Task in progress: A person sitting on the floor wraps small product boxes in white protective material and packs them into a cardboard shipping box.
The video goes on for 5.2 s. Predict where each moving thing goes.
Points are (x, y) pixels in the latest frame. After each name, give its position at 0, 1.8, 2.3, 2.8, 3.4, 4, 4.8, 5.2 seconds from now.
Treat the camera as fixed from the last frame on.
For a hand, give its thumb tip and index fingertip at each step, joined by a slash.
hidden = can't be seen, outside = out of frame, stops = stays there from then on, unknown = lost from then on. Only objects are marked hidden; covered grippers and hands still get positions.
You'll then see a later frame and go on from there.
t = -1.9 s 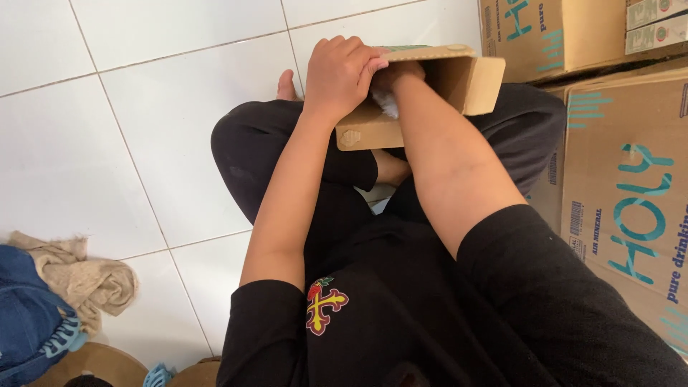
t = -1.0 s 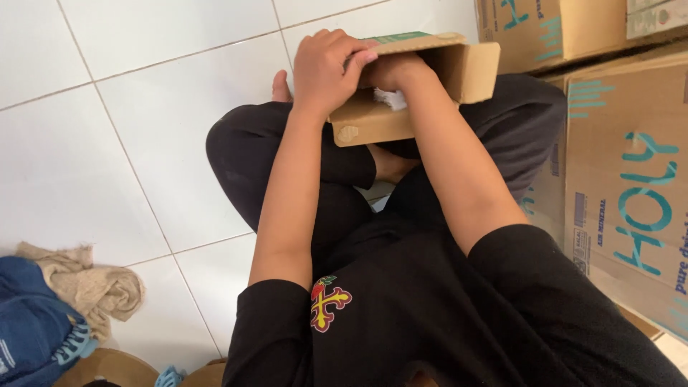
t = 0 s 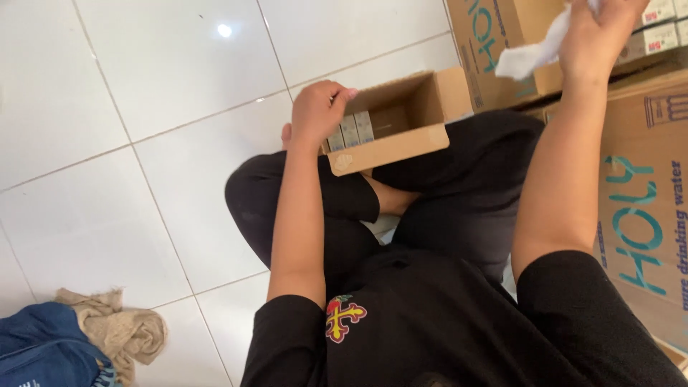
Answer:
open green and brown cardboard box: (389, 118) (395, 118) (393, 124) (398, 132) (395, 145) stops
white fluffy cloth: hidden hidden hidden hidden (376, 94) (360, 65) (354, 59) (351, 67)
small green and white coconut milk carton: hidden hidden hidden hidden (343, 76) (322, 81) stops
left hand: (353, 90)/(349, 108) (359, 89)/(359, 97) (363, 94)/(361, 100) (371, 100)/(354, 120) (356, 83)/(325, 56) (307, 67)/(330, 69) stops

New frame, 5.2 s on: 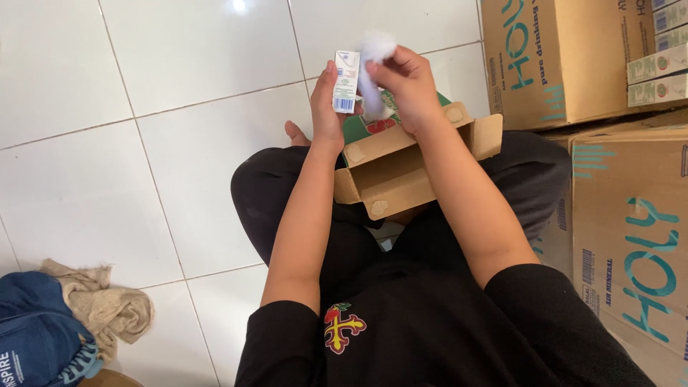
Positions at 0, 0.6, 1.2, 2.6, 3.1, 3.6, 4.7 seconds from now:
white fluffy cloth: (374, 70) (365, 71) (369, 70) (364, 71) (361, 84) stops
left hand: (331, 65)/(351, 68) (335, 63)/(343, 61) (336, 64)/(347, 68) (343, 60)/(344, 83) stops
right hand: (370, 65)/(369, 61) (369, 68)/(364, 57) (387, 71)/(370, 71) (378, 70)/(366, 63) (370, 82)/(362, 75) (370, 83)/(358, 72) (377, 88)/(360, 82)

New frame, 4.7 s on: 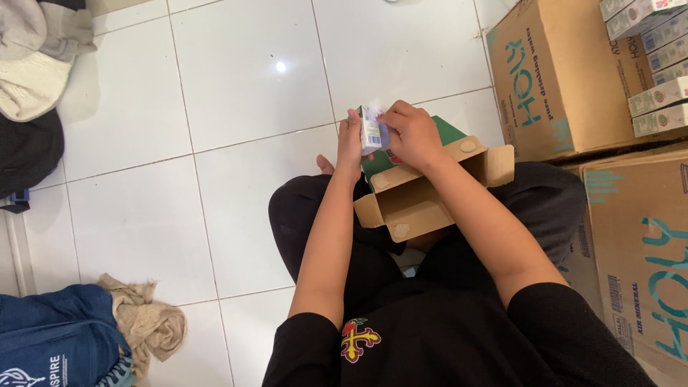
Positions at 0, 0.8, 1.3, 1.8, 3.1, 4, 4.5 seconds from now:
white fluffy cloth: (380, 121) (387, 117) (385, 114) (385, 113) (383, 102) (379, 127) (386, 124)
left hand: (351, 108)/(365, 123) (350, 109)/(370, 103) (355, 102)/(363, 111) stops
right hand: (393, 123)/(378, 118) (399, 114)/(383, 109) (403, 115)/(380, 112) (402, 115)/(382, 113) (391, 113)/(387, 107) (391, 126)/(383, 132) (392, 118)/(384, 102)

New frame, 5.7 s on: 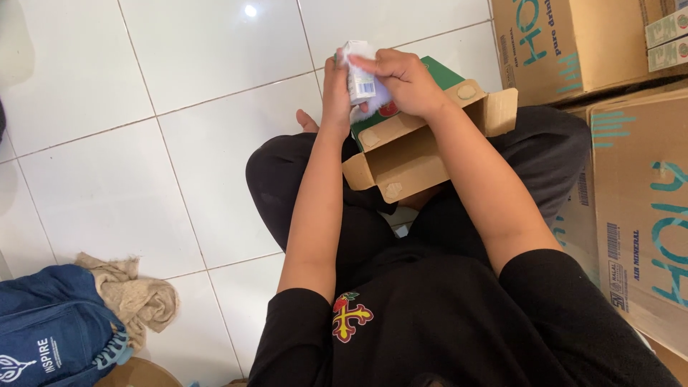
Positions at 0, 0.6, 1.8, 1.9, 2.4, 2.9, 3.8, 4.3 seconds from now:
white fluffy cloth: (372, 77) (374, 86) (361, 95) (361, 93) (364, 90) (362, 91) (360, 93) (373, 75)
small green and white coconut milk carton: (360, 77) (361, 76) (337, 65) (335, 64) (333, 63) (332, 63) (331, 63) (348, 66)
left hand: (341, 53)/(353, 62) (343, 52)/(358, 68) (311, 49)/(333, 51) (311, 48)/(335, 57) (312, 49)/(331, 58) (309, 48)/(323, 54) (302, 53)/(326, 48) (324, 48)/(340, 56)
right hand: (376, 74)/(352, 62) (378, 73)/(355, 56) (369, 87)/(343, 83) (372, 84)/(344, 73) (373, 81)/(348, 72) (373, 83)/(346, 73) (371, 85)/(346, 83) (384, 56)/(362, 52)

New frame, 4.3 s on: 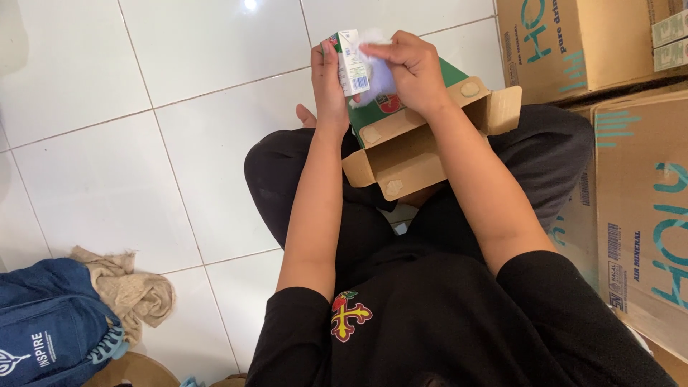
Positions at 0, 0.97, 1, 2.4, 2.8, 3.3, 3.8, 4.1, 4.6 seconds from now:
white fluffy cloth: (376, 72) (371, 62) (370, 63) (370, 72) (369, 74) (375, 69) (376, 69) (365, 92) (368, 77)
small green and white coconut milk carton: (350, 62) (352, 62) (352, 62) (350, 65) (350, 65) (353, 66) (355, 68) (334, 62) (352, 66)
left hand: (327, 44)/(343, 52) (330, 43)/(344, 51) (330, 43)/(344, 51) (336, 42)/(339, 54) (336, 44)/(338, 58) (339, 44)/(342, 60) (340, 47)/(344, 61) (315, 45)/(323, 54) (342, 45)/(341, 59)
right hand: (387, 53)/(366, 49) (381, 56)/(374, 41) (381, 57)/(373, 44) (383, 55)/(364, 50) (392, 61)/(361, 53) (397, 52)/(375, 51) (385, 54)/(371, 57) (366, 75)/(356, 82) (376, 67)/(359, 69)

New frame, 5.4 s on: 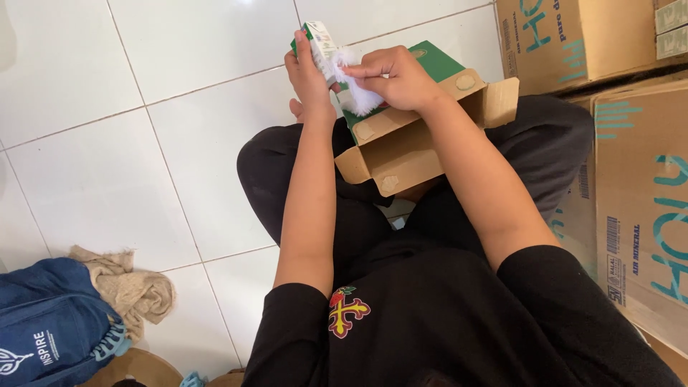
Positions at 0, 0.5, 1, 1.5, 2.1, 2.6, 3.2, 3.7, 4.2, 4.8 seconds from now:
white fluffy cloth: (357, 86) (365, 68) (371, 64) (359, 84) (378, 60) (375, 66) (366, 52) (350, 55) (360, 64) (387, 42)
small green and white coconut milk carton: (321, 52) (346, 56) (351, 58) (325, 50) (327, 49) (330, 52) (341, 54) (340, 57) (340, 56) (358, 62)
left hand: (296, 35)/(315, 49) (335, 34)/(335, 52) (340, 36)/(340, 50) (306, 35)/(314, 44) (314, 38)/(325, 38) (319, 43)/(334, 43) (328, 40)/(358, 60) (318, 40)/(354, 53) (322, 37)/(351, 44) (338, 47)/(356, 54)
right hand: (356, 79)/(341, 73) (368, 57)/(359, 69) (375, 56)/(361, 41) (363, 78)/(346, 72) (385, 36)/(375, 23) (366, 61)/(386, 49) (353, 77)/(350, 18) (348, 104)/(342, 36) (355, 95)/(343, 44) (389, 23)/(380, 19)

